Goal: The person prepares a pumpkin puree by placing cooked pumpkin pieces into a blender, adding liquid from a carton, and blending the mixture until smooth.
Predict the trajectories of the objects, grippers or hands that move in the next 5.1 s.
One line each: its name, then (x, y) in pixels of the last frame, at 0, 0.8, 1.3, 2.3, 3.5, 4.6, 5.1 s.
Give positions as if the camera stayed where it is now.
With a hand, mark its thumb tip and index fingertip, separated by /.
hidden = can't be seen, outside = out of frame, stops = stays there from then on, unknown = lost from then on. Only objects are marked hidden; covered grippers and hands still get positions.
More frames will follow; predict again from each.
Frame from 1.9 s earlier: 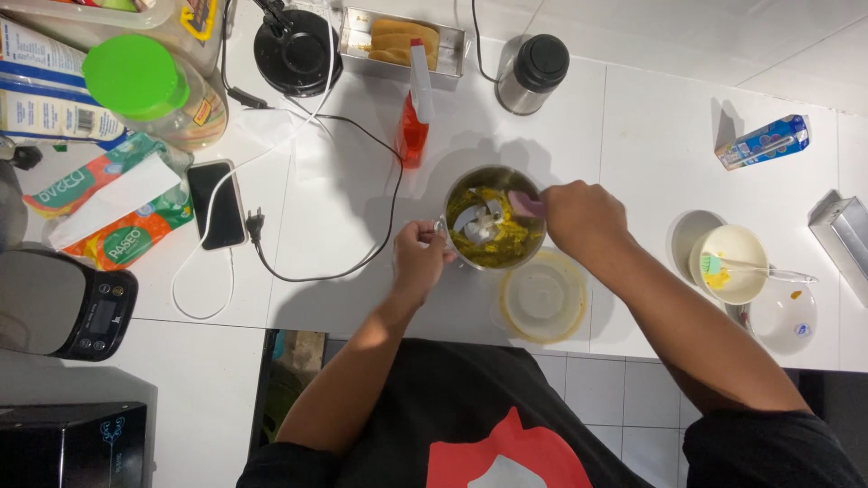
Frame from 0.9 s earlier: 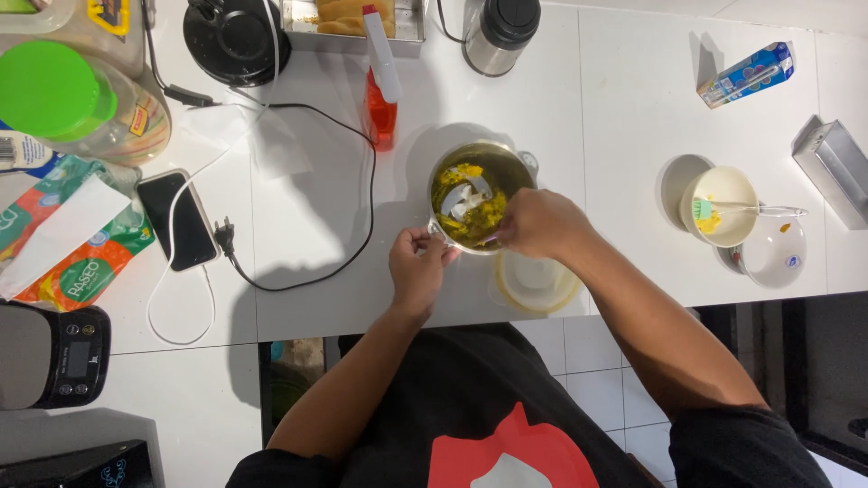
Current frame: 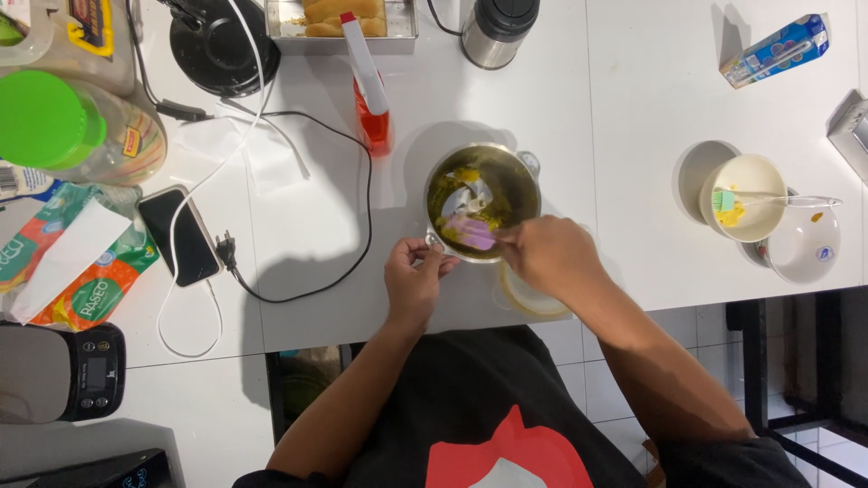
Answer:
pink spatula: (484, 237) (495, 191) (465, 235) (533, 225) (557, 226) hidden hidden
clear lid with yellow rim: (537, 285) (537, 285) (537, 285) (537, 285) (537, 285) (573, 265) (607, 272)
left hand: (437, 246)/(433, 244) (430, 242)/(429, 244) (431, 245)/(432, 246) (432, 244)/(430, 244) (435, 244)/(432, 246) (525, 291)/(524, 295) (550, 301)/(550, 300)
right hand: (504, 247)/(501, 246) (524, 205)/(529, 217) (499, 234)/(504, 238) (574, 243)/(570, 233) (559, 248)/(551, 240) unknown

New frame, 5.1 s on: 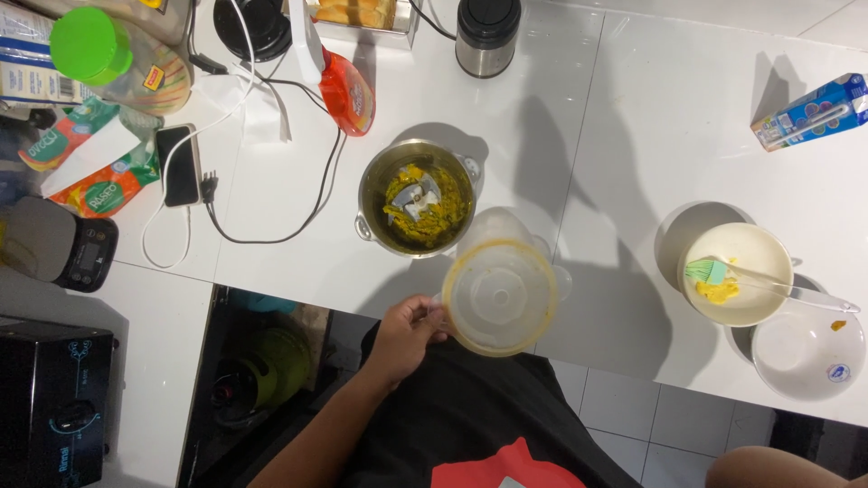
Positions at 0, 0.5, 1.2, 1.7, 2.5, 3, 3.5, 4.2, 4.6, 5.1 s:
steel chopper bowl: (416, 198) (416, 198) (416, 198) (420, 226) hidden hidden hidden (419, 221) stops
clear lid with yellow rim: (499, 297) (473, 302) (240, 225) (250, 249) (283, 242) (284, 245) (276, 245) (231, 193) (388, 175) (423, 227)
left hand: (441, 310)/(446, 311) (403, 308)/(413, 306) (202, 280)/(205, 278) (220, 303)/(224, 302) (242, 285)/(248, 287) (245, 287)/(252, 287) (237, 289)/(244, 288) (196, 257)/(197, 257) (307, 191)/(312, 194) (354, 206)/(363, 208)

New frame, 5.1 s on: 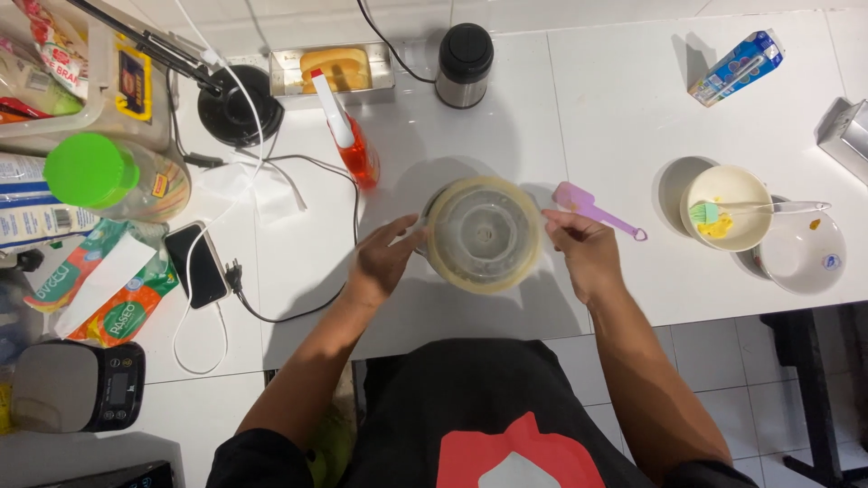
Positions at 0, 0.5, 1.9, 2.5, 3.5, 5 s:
steel chopper bowl: (479, 233) (479, 233) (455, 208) (452, 189) (453, 186) (449, 163)
clear lid with yellow rim: (484, 235) (473, 229) (455, 205) (450, 185) (452, 181) (447, 159)
steel and black chopper motor: (464, 66) (464, 66) (462, 60) (447, 170) (449, 162) (446, 144)
left hand: (412, 236)/(422, 235) (411, 246)/(417, 230) (402, 211)/(405, 216) (405, 198)/(399, 200) (406, 200)/(400, 204) (406, 182)/(401, 187)
right hand: (549, 226)/(547, 214) (532, 214)/(531, 209) (465, 92)/(449, 11) (455, 204)/(426, 137) (419, 187)/(470, 122) (409, 105)/(431, 122)

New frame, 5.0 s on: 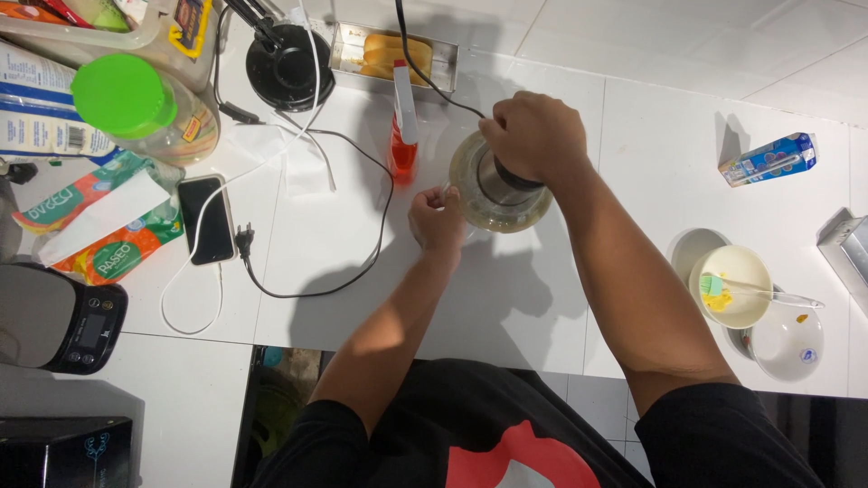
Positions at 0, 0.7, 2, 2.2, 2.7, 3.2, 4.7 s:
steel chopper bowl: (499, 184) (499, 191) (501, 188) (499, 187) (501, 181) (494, 187) (481, 187)
clear lid with yellow rim: (499, 180) (499, 188) (501, 184) (499, 183) (501, 177) (494, 183) (481, 183)
left hand: (453, 192)/(445, 196) (450, 191)/(440, 195) (521, 159)/(433, 176) (522, 150)/(433, 171) (532, 144)/(438, 163) (516, 150)/(441, 164) (436, 180)/(434, 177)
right hand: (491, 123)/(505, 145) (490, 136)/(501, 147) (528, 149)/(521, 144) (526, 139)/(521, 137) (530, 137)/(518, 129) (520, 145)/(515, 139) (475, 188)/(495, 118)

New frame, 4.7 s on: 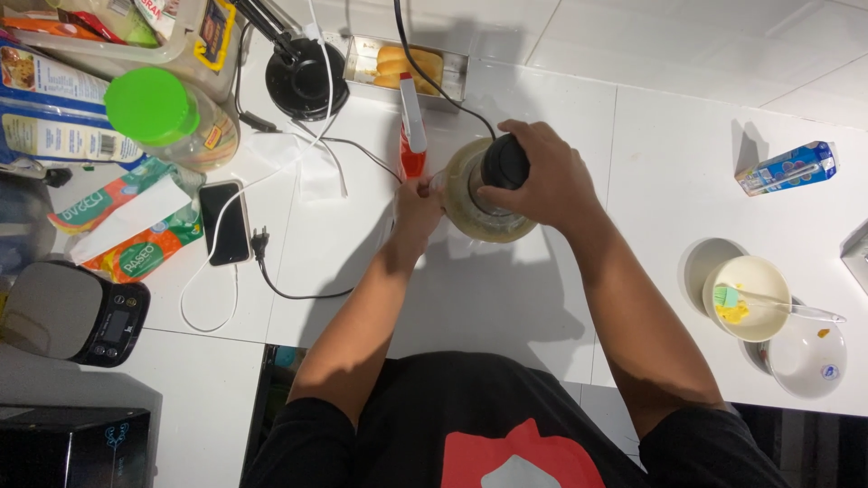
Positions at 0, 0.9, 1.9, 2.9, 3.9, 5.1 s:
steel chopper bowl: (488, 194) (493, 192) (497, 187) (534, 202) (495, 185) (464, 249)
pink spatula: hidden (619, 266) (619, 266) (619, 266) (619, 266) (476, 243)
clear lid with yellow rim: (488, 190) (494, 187) (494, 188) (632, 193) (612, 186) (592, 190)
steel and black chopper motor: (500, 171) (546, 102) (511, 121) stops
left hand: (444, 187)/(442, 183) (436, 197)/(441, 197) (438, 189)/(429, 186) (546, 195)/(548, 189) (447, 195)/(439, 186) (410, 249)/(406, 236)
right hand: (478, 194)/(499, 127) (534, 127)/(550, 54) (553, 173)/(556, 182) (736, 207)/(739, 183) (665, 208)/(675, 206) (520, 246)/(523, 248)

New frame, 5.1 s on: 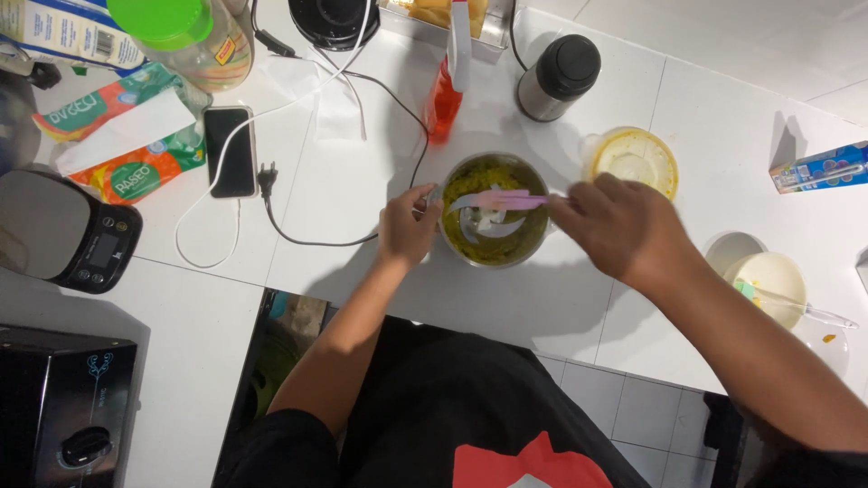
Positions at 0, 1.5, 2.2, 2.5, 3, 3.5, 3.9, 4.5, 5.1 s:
pink spatula: (513, 201) (515, 245) (479, 208) (459, 208) (475, 181) (526, 190) (520, 216) (505, 182) (505, 185)
left hand: (436, 202)/(432, 188) (434, 216)/(429, 215) (438, 225)/(433, 231) stops
right hand: (568, 206)/(569, 209) (535, 245)/(537, 262) (497, 217)/(495, 231) (484, 222)/(479, 227) (497, 177)/(498, 186) (551, 202)/(550, 212) (543, 219)/(538, 232) (513, 188)/(503, 178) (518, 198)/(514, 197)

